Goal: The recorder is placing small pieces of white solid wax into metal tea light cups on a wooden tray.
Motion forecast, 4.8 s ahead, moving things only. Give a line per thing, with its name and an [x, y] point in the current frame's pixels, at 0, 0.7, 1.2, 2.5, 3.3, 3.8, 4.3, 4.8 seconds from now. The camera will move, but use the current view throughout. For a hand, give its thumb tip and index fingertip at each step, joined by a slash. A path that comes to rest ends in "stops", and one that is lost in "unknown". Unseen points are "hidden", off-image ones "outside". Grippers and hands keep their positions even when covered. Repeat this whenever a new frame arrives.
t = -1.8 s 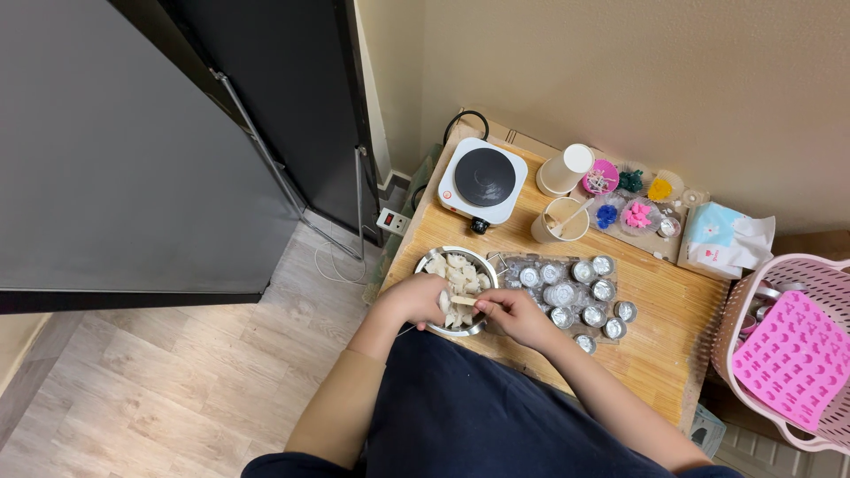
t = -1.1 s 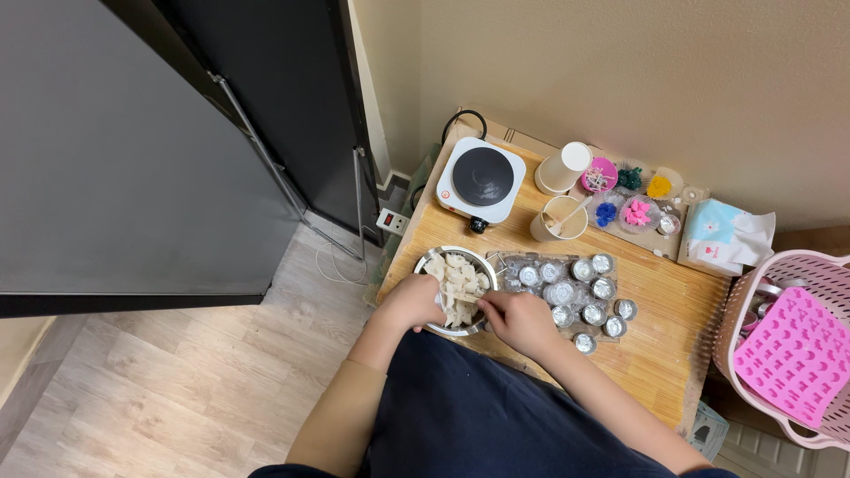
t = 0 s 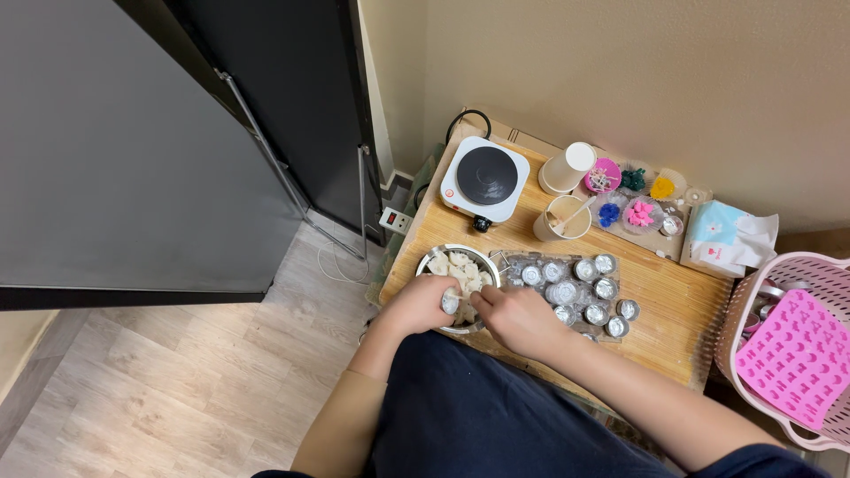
wooden craft stick: [464, 297] [454, 307] [462, 289] [459, 297] [470, 300] [460, 296] [488, 290] [479, 299]
metal tea light cup: [450, 303] [449, 292] [442, 281] [449, 293] [455, 294] [455, 292] [433, 282] [418, 281]
left hand: [450, 316]/[458, 297] [467, 302]/[458, 286] [458, 291]/[449, 268] [465, 300]/[463, 284] [458, 295]/[464, 282] [473, 298]/[465, 278] [451, 299]/[440, 266] [436, 297]/[427, 267]
right hand: [489, 318]/[476, 297] [469, 314]/[462, 317] [482, 299]/[469, 307] [476, 308]/[474, 298] [484, 313]/[487, 309] [479, 306]/[468, 312] [505, 300]/[494, 298] [492, 314]/[482, 300]

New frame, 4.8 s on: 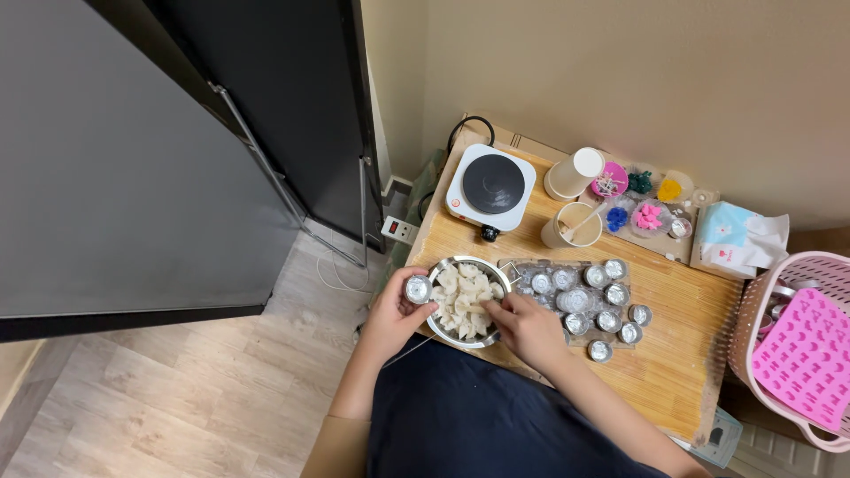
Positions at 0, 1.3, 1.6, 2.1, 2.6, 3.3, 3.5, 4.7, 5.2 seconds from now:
wooden craft stick: [479, 304] [622, 317] [619, 314] [618, 308] [605, 299] [617, 350] [601, 343] [680, 290] [639, 277]
metal tea light cup: [417, 289] [567, 275] [564, 275] [554, 274] stops
metal tea light cup: [599, 351] [599, 351] [599, 351] [599, 351] [599, 351] [598, 364] [595, 364] [589, 333] [589, 333]
metal tea light cup: [639, 315] [639, 315] [639, 315] [639, 315] [639, 315] [639, 315] [639, 315] [634, 308] [603, 316]
left hand: [436, 305]/[426, 275] [580, 318]/[583, 280] [565, 322]/[571, 272] [525, 309]/[536, 300] [521, 318]/[532, 310] [519, 331]/[523, 319] [521, 324]/[529, 310] [492, 314]/[492, 283] [499, 324]/[505, 283]
right hand: [493, 318]/[483, 305] [629, 332]/[620, 322] [628, 327]/[618, 317] [627, 324]/[614, 315] [614, 317]/[600, 307] [581, 356]/[613, 363] [575, 361]/[604, 351] [634, 308]/[659, 308] [595, 305]/[629, 302]

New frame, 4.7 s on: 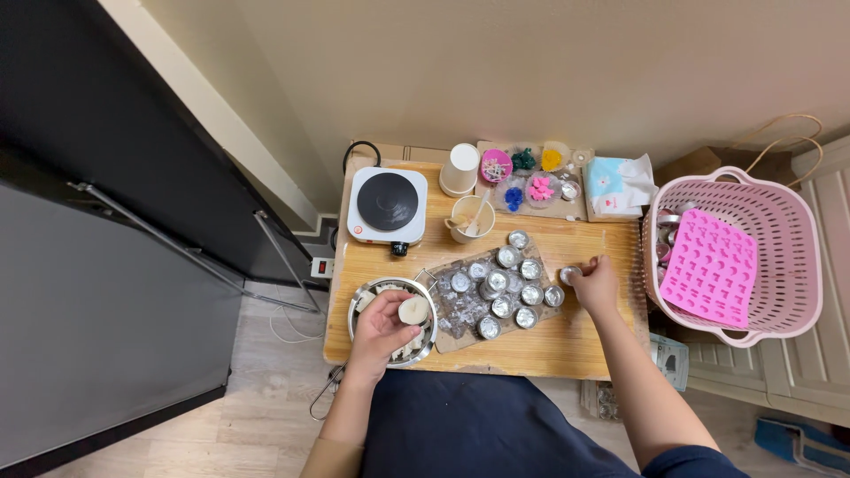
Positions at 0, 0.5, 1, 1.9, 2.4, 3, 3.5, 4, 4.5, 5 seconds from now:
wooden craft stick: [603, 246] [556, 247] [513, 265] [431, 300] [428, 278] [401, 325] [419, 283] [422, 289] [423, 293] [429, 288]
wax-filled metal tea light cup: [413, 311] [412, 315] [423, 345] [407, 338] [401, 330] [376, 331] [400, 314] [402, 317] [404, 322] [406, 310]
metal tea light cup: [568, 275] [534, 294] [521, 290] stops
left hand: [419, 329]/[412, 299] [423, 338]/[418, 297] [405, 288]/[400, 283] [409, 359]/[389, 329] [410, 344]/[399, 311] [389, 325]/[385, 318] [397, 334]/[382, 293] [385, 317]/[378, 318] [389, 323]/[386, 324] [406, 338]/[392, 293]
right hand: [570, 274]/[591, 267] [527, 285]/[555, 273] [441, 305]/[440, 322] [421, 337]/[429, 316] [412, 330]/[427, 311] [418, 326]/[431, 338] [405, 319]/[420, 317] [409, 325]/[425, 322] [410, 335]/[427, 330] [415, 323]/[429, 321]

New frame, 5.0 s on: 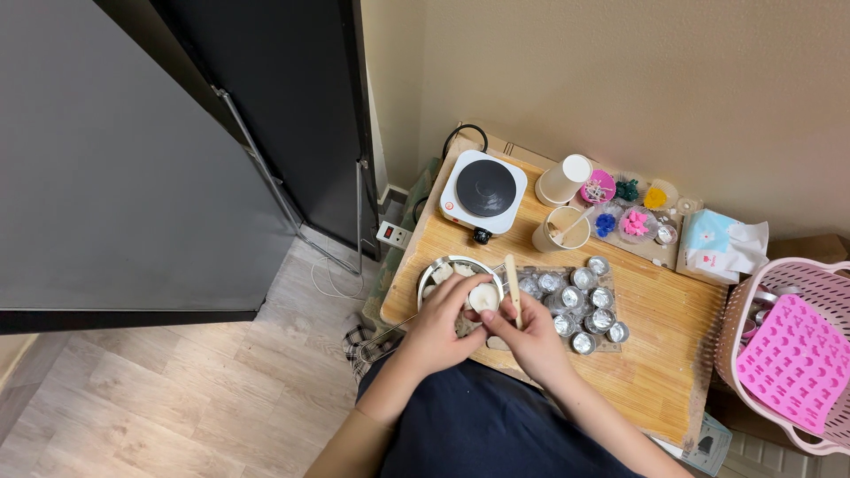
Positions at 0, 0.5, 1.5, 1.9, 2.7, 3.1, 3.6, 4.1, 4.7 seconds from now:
wooden craft stick: [513, 285] [505, 299] [495, 323] [489, 331] [476, 328] [475, 325] [475, 313] [470, 310] [472, 305]
wax-filled metal tea light cup: [483, 299] [475, 302] [475, 317] [473, 322] [466, 323] [467, 322] [468, 310] stops
left hand: [487, 325]/[487, 278] [488, 320]/[488, 281] [490, 331]/[489, 317] [480, 341]/[485, 324] [468, 341]/[480, 324] [475, 341]/[483, 321] [485, 321]/[477, 306] stops
right hand: [489, 314]/[502, 317] [522, 309]/[527, 330] [521, 340]/[518, 328] [515, 350]/[514, 344] [498, 346]/[500, 342] [487, 333]/[483, 331] [482, 319]/[482, 328] [478, 319]/[478, 324] [479, 310]/[483, 315]

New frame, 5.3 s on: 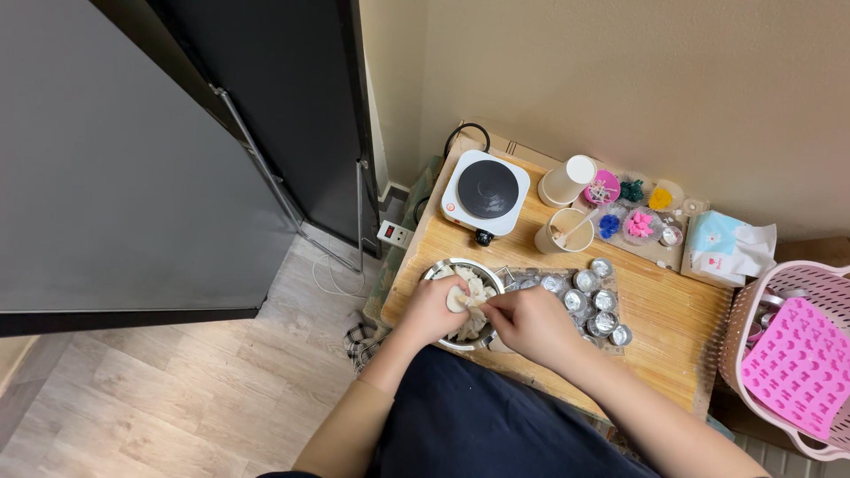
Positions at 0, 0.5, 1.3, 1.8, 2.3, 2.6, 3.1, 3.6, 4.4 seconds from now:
wooden craft stick: [471, 301] [473, 309] [472, 312] [474, 301] [477, 305] [482, 306] [485, 307] [481, 322] [473, 321]
wax-filled metal tea light cup: [457, 299] [465, 307] [464, 314] [464, 304] [471, 308] [474, 308] [476, 310] [469, 313] [467, 313]
left hand: [470, 309]/[468, 293] [476, 316]/[476, 302] [477, 326]/[477, 312] [471, 316]/[476, 295] [483, 319]/[486, 296] [482, 318]/[484, 297] [483, 318]/[486, 298] [479, 318]/[479, 306] [485, 324]/[482, 308]
right hand: [485, 311]/[487, 314] [480, 318]/[491, 327] [474, 324]/[483, 330] [483, 313]/[490, 313] [487, 313]/[493, 317] [490, 316]/[499, 321] [493, 318]/[501, 322] [490, 329]/[497, 334] [479, 329]/[482, 334]

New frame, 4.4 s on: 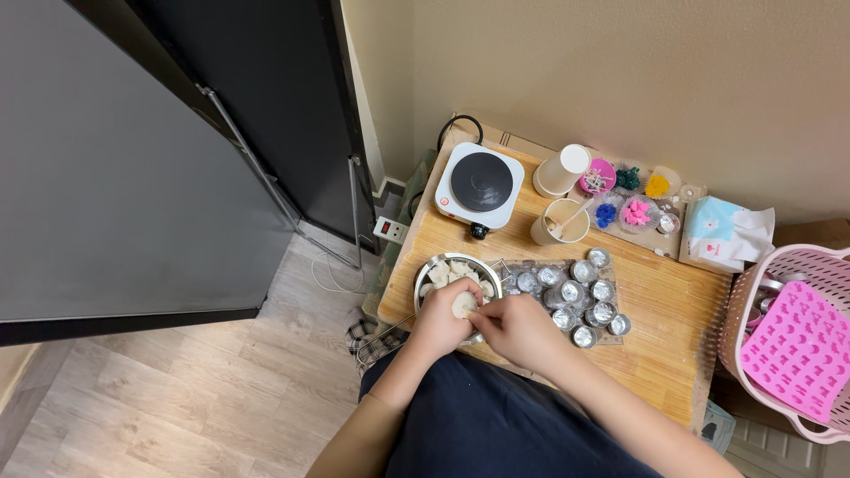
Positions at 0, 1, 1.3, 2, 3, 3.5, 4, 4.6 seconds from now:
wooden craft stick: [470, 313] [474, 304] [463, 306] [475, 303] [482, 297] [474, 305] [480, 312] [480, 310]
wax-filled metal tea light cup: [464, 305] [446, 300] [447, 298] [447, 303] [457, 291] [455, 300] [460, 308] [462, 305]
left hand: [482, 316]/[479, 300] [438, 312]/[446, 284] [459, 316]/[455, 283] [453, 321]/[449, 289] [465, 312]/[464, 283] [475, 315]/[468, 291] [478, 317]/[473, 303] [483, 326]/[477, 307]
right hand: [475, 321]/[479, 326] [486, 315]/[485, 305] [477, 315]/[473, 306] [490, 312]/[488, 306] [497, 304]/[496, 306] [487, 313]/[488, 312] [493, 323]/[502, 324] [494, 323]/[500, 326]

